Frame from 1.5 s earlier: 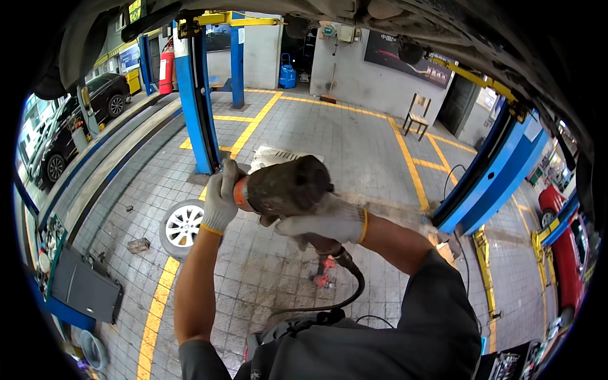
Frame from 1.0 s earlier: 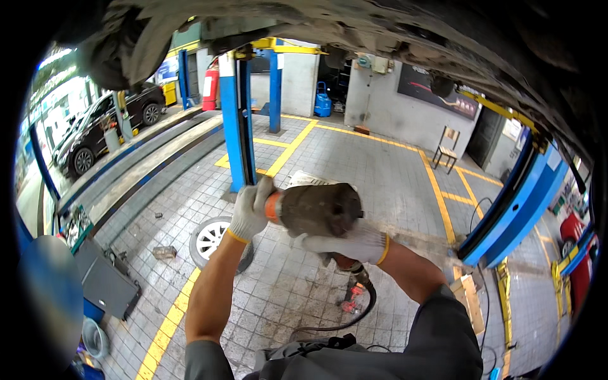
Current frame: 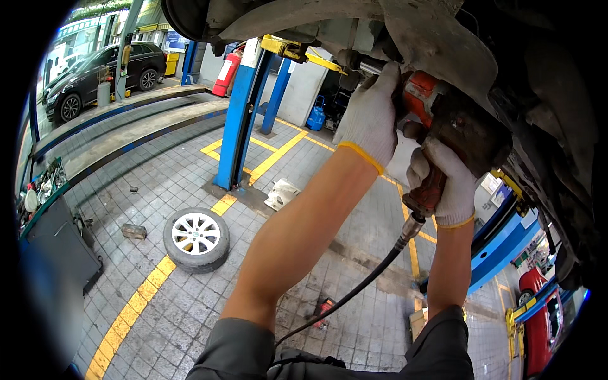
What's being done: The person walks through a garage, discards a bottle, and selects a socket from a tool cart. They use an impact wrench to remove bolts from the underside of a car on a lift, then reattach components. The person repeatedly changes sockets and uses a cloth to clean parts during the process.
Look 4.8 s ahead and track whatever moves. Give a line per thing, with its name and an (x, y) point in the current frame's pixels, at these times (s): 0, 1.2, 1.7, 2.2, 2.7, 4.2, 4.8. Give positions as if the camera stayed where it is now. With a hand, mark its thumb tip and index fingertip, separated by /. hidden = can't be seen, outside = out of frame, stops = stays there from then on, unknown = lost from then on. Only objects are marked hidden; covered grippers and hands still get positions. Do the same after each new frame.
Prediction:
left hand: (390, 64)/(405, 72) (381, 59)/(393, 69) (368, 59)/(390, 66) (386, 66)/(382, 65) (370, 53)/(386, 65) (395, 104)/(382, 79) (400, 53)/(389, 64)
right hand: (432, 142)/(420, 135) (429, 134)/(422, 130) (430, 134)/(423, 131) (430, 135)/(422, 132) (429, 135)/(421, 132) (437, 132)/(423, 130) (438, 128)/(422, 129)

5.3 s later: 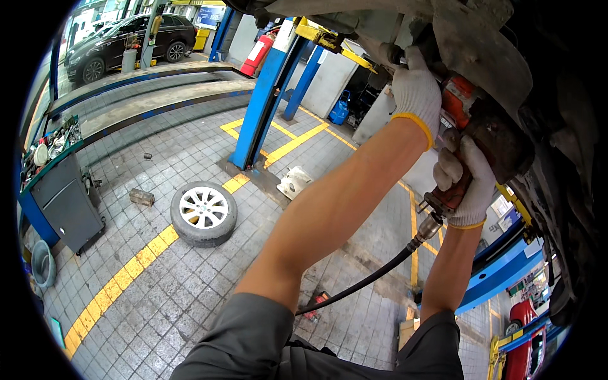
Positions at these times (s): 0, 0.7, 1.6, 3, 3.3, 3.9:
orange and black pneumatic impact wrench: (486, 128) (485, 128) (484, 126) (452, 321) (463, 342) (497, 356)
chrome deep socket: hidden hidden (401, 58) hidden hidden (526, 314)
left hand: (443, 80)/(423, 66) (429, 89)/(415, 68) (431, 65)/(423, 70) (487, 229)/(485, 242) (498, 271)/(502, 263) (537, 299)/(534, 308)
right hand: (468, 135)/(453, 134) (466, 136)/(452, 135) (468, 135)/(451, 133) (423, 321)/(442, 304) (439, 333)/(448, 317) (473, 344)/(485, 336)

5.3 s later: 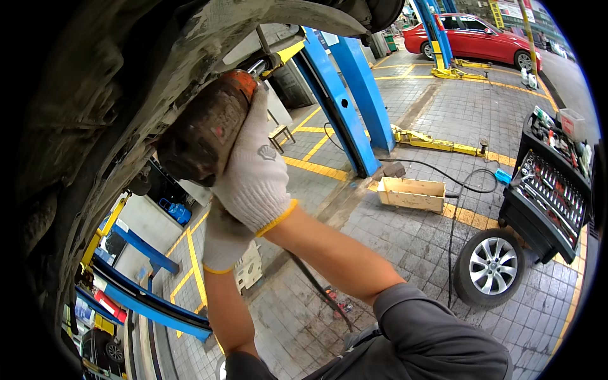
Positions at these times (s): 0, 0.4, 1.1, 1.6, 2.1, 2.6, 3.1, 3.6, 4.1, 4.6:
orange and black pneumatic impact wrench: (207, 128) (188, 126) (180, 124) (180, 121) (179, 122) (181, 128) (189, 117) (180, 122) (179, 131) (194, 142)
left hand: (261, 213)/(225, 176) (230, 200)/(210, 179) (213, 198)/(198, 178) (217, 197)/(194, 172) (197, 193)/(191, 176) (221, 205)/(194, 177) (228, 201)/(201, 168) (194, 186)/(194, 170) (203, 196)/(193, 177) (250, 221)/(216, 186)
right hand: (215, 153)/(264, 92) (194, 151)/(256, 91) (183, 161)/(246, 99) (185, 148)/(248, 90) (185, 157)/(242, 94) (188, 161)/(251, 103) (195, 150)/(254, 97) (190, 153)/(250, 96) (183, 158)/(244, 101) (205, 176)/(257, 109)

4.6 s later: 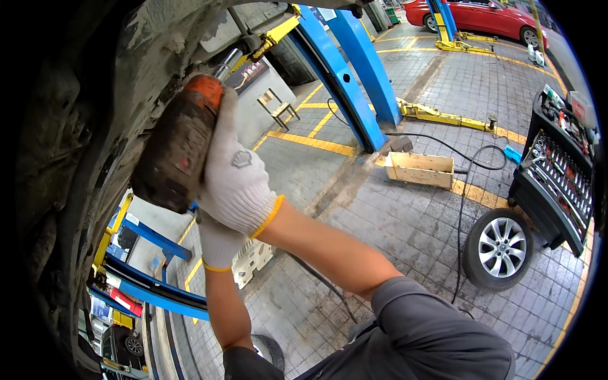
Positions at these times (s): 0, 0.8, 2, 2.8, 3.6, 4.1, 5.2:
orange and black pneumatic impact wrench: (181, 144) (370, 259) (487, 259) hidden hidden hidden (552, 240)
chrome deep socket: (227, 64) (328, 205) (409, 253) (557, 196) hidden hidden (563, 202)
chrome deep socket: hidden hidden (585, 188) (585, 188) (585, 188) (585, 182) (462, 133)
left hand: (248, 215)/(211, 183) (296, 189)/(316, 192) (409, 237)/(414, 244) (556, 201)/(552, 193) (578, 191)/(578, 184) (581, 194)/(578, 185) (435, 108)/(454, 109)
right hand: (193, 180)/(240, 102) (342, 280)/(340, 255) (465, 254)/(463, 251) unknown

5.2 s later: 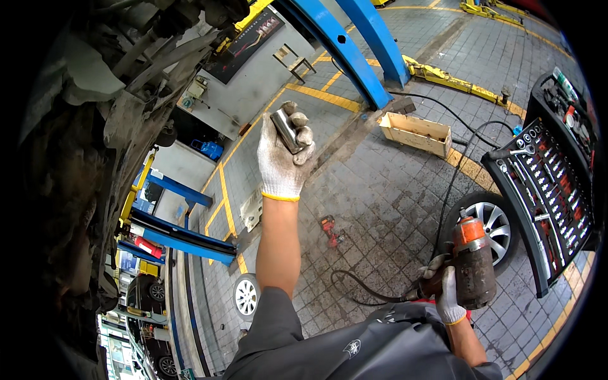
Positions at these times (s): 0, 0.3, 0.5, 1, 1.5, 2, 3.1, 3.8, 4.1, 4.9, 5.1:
orange and black pneumatic impact wrench: (472, 262) (469, 261) (480, 265) (492, 270) (496, 263) (541, 288) (563, 287) (560, 284) (558, 286) hidden hidden
chrome deep socket: (287, 131) (262, 97) (243, 58) (222, 40) (411, 98) (563, 191) (573, 190) hidden hidden hidden hidden
left hand: (263, 113)/(290, 107) (263, 83)/(268, 83) (256, 52)/(254, 59) (247, 26)/(241, 40) (414, 82)/(413, 91) (564, 175)/(558, 181) (575, 175)/(573, 181) (582, 169)/(578, 163) (563, 192)/(562, 187) (513, 206)/(511, 200) (507, 216)/(504, 208)
right hand: (449, 266)/(446, 245) (443, 265)/(444, 242) (459, 265)/(454, 246) (475, 268)/(468, 252) (472, 265)/(475, 255) (527, 283)/(528, 270) (557, 278)/(555, 274) (552, 279)/(551, 272) (550, 280)/(549, 273) (581, 272)/(572, 273) (581, 274)/(570, 273)

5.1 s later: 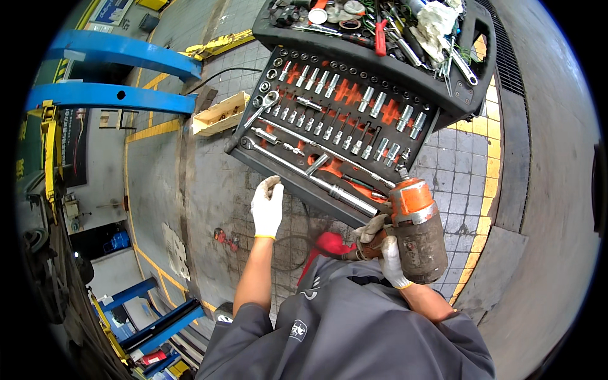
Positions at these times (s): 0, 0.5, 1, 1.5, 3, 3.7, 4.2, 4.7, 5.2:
orange and black pneumatic impact wrench: (417, 232) (409, 237) (396, 244) (404, 245) (413, 241) (401, 237) (400, 234) (401, 231) (408, 232)
chrome deep socket: hidden hidden (286, 134) (333, 126) hidden (375, 98) (375, 98) hidden hidden
chrome deep socket: (366, 99) (366, 99) (366, 99) (366, 99) (363, 103) (366, 119) (365, 131) (360, 104) hidden
left hand: (280, 186)/(276, 178) (264, 143)/(266, 132) (293, 140)/(285, 129) (331, 127)/(337, 120) (367, 89)/(358, 83) (335, 101)/(335, 91) (328, 112)/(328, 98) (360, 89)/(357, 84) (369, 94)/(370, 86)
right hand: (385, 242)/(373, 233) (376, 249)/(367, 239) (357, 256)/(356, 247) (367, 256)/(365, 248) (382, 248)/(376, 243) (366, 247)/(365, 240) (363, 246)/(362, 239) (367, 240)/(366, 232) (373, 238)/(372, 231)

